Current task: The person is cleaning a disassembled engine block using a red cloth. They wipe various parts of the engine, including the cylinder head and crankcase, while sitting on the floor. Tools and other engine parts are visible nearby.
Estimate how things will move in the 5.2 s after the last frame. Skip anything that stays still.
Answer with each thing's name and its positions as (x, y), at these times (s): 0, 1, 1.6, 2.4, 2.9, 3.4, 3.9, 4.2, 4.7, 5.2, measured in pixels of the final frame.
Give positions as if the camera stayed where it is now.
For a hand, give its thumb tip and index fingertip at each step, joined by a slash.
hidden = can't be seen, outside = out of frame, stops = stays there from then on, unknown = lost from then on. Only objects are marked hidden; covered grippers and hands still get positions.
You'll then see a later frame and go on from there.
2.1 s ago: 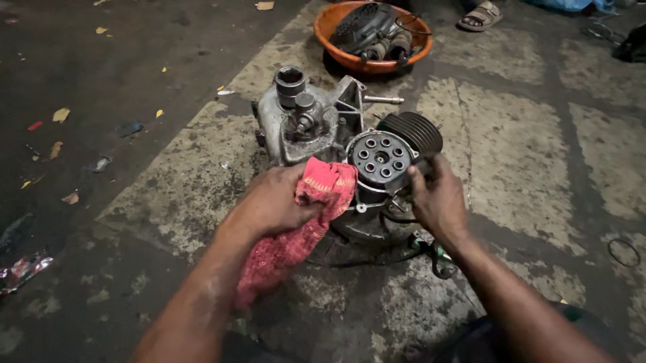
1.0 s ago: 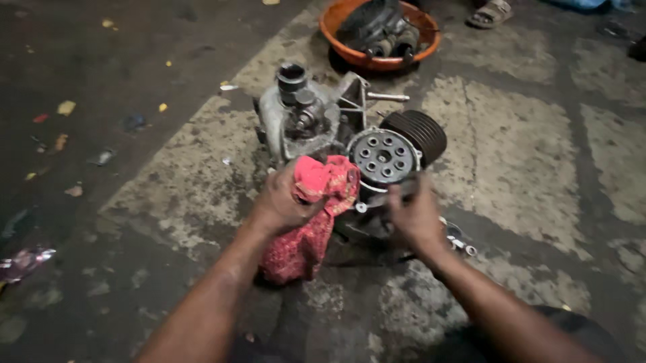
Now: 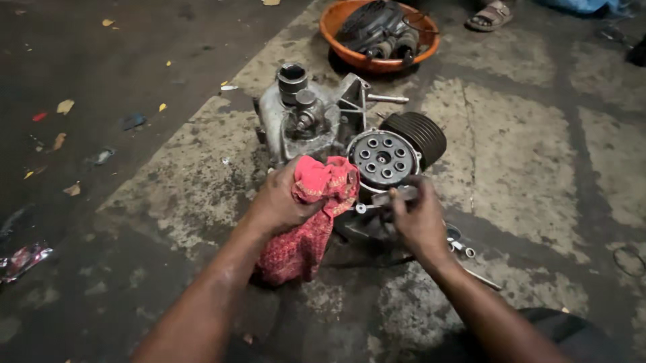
red cloth: (308, 218) (309, 219) (308, 221) (308, 221) (323, 274) (366, 264) (340, 279) (311, 282) (288, 256) (288, 256)
flat metal scraper blade: (392, 197) (389, 204) (387, 208) (380, 204) (409, 210) (466, 168) (438, 180) (423, 187) (387, 199) hidden
left hand: (326, 199)/(316, 168) (329, 201)/(321, 164) (328, 203)/(319, 168) (327, 205)/(318, 167) (370, 233)/(355, 191) (389, 214)/(401, 193) (371, 255)/(356, 236) (343, 249)/(320, 246) (325, 196)/(291, 188) (327, 195)/(294, 186)
right hand: (390, 190)/(405, 178) (380, 200)/(393, 194) (374, 201)/(391, 197) (370, 210)/(379, 200) (411, 223)/(405, 214) (462, 174)/(460, 158) (405, 230)/(388, 207) (424, 208)/(411, 201) (387, 208)/(391, 202) (367, 199)/(379, 203)

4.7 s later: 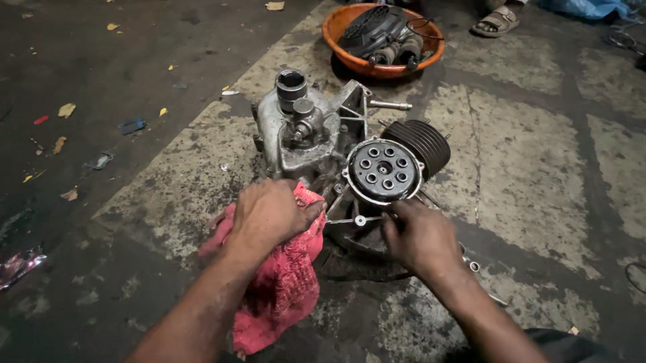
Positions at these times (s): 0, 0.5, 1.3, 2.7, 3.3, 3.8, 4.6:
flat metal scraper blade: (388, 211) hidden hidden (379, 207) (379, 208) (377, 207) (371, 214)
right hand: (387, 220)/(392, 213) (367, 211)/(379, 214) (404, 212)/(402, 206) (387, 203)/(390, 201) (386, 206)/(394, 199) (381, 203)/(386, 195) (370, 210)/(380, 204)

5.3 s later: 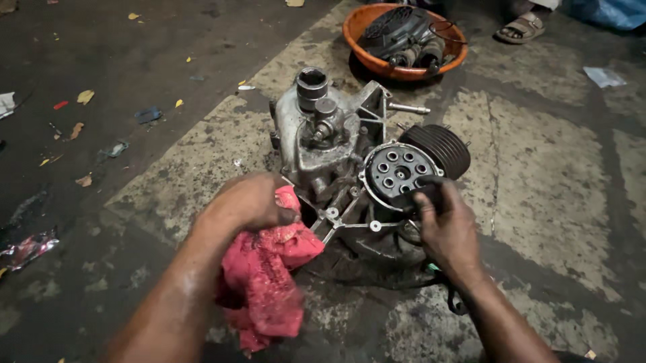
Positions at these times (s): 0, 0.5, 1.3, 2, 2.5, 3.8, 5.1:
red cloth: (271, 270) (275, 284) stops
flat metal scraper blade: (410, 198) (356, 198) (366, 199) (349, 207) (377, 191) (357, 201) (355, 207)
left hand: (297, 221)/(290, 200) (326, 262)/(300, 238) (325, 257)/(303, 238) (323, 260)/(302, 241) (324, 257)/(300, 240) (319, 255)/(298, 238) (308, 259)/(309, 237)
right hand: (416, 198)/(420, 184) (358, 202)/(373, 182) (373, 206)/(386, 197) (363, 218)/(348, 211) (376, 194)/(386, 188) (355, 208)/(353, 199) (358, 206)/(363, 194)

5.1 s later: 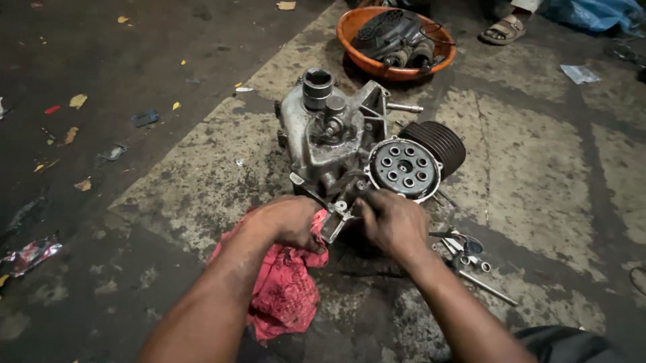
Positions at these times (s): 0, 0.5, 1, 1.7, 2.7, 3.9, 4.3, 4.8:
flat metal scraper blade: (357, 204) (365, 196) (357, 186) (364, 191) (355, 179) (377, 145) (378, 142) (369, 129)
left hand: (313, 254)/(313, 234) (311, 255)/(306, 236) (313, 256)/(311, 235) (310, 259)/(308, 242) (311, 257)/(311, 236) (309, 254)/(302, 235) (313, 258)/(308, 238) (310, 255)/(300, 237)
right hand: (360, 203)/(364, 191) (377, 210)/(364, 197) (366, 189)/(367, 180) (369, 184)/(375, 184) (354, 183)/(363, 172) (379, 140)/(386, 138) (381, 133)/(390, 132) (370, 125)/(382, 118)

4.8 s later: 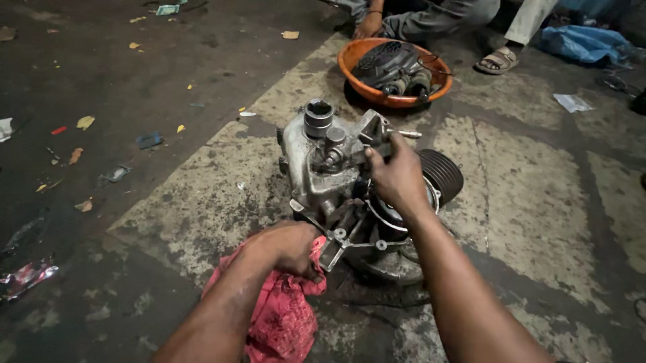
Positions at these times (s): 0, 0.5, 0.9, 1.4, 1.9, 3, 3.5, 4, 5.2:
flat metal scraper blade: (369, 153) (363, 155) (397, 180) (367, 198) (372, 198) (373, 202) (365, 207) (367, 213) (381, 216)
right hand: (370, 150)/(382, 143) (365, 160)/(367, 152) (397, 182)/(395, 170) (371, 200)/(372, 188) (375, 199)/(377, 190) (378, 212)/(374, 199) (368, 209)/(367, 198) (371, 223)/(367, 217) (385, 215)/(391, 201)

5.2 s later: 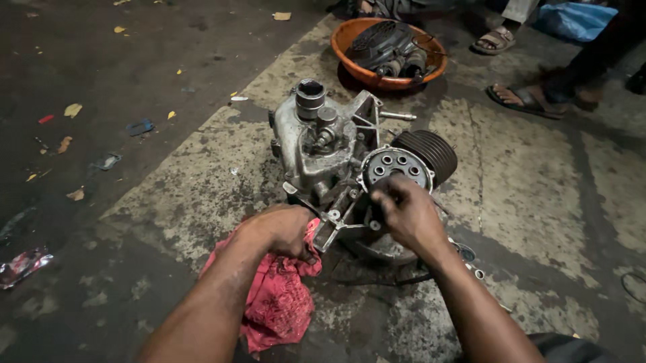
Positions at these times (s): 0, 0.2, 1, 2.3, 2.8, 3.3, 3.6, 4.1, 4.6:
flat metal scraper blade: (371, 196) (368, 184) (336, 214) (346, 204) (344, 206) (325, 205) stops
left hand: (300, 259)/(297, 244) (301, 259)/(296, 243) (305, 263)/(305, 243) (305, 266)/(310, 239) (305, 212)/(279, 228) (312, 218)/(312, 204) stops
right hand: (376, 195)/(381, 182) (375, 183)/(380, 166) (341, 207)/(348, 196) (350, 203)/(364, 194) (345, 211)/(353, 201) (336, 208)/(338, 200) stops

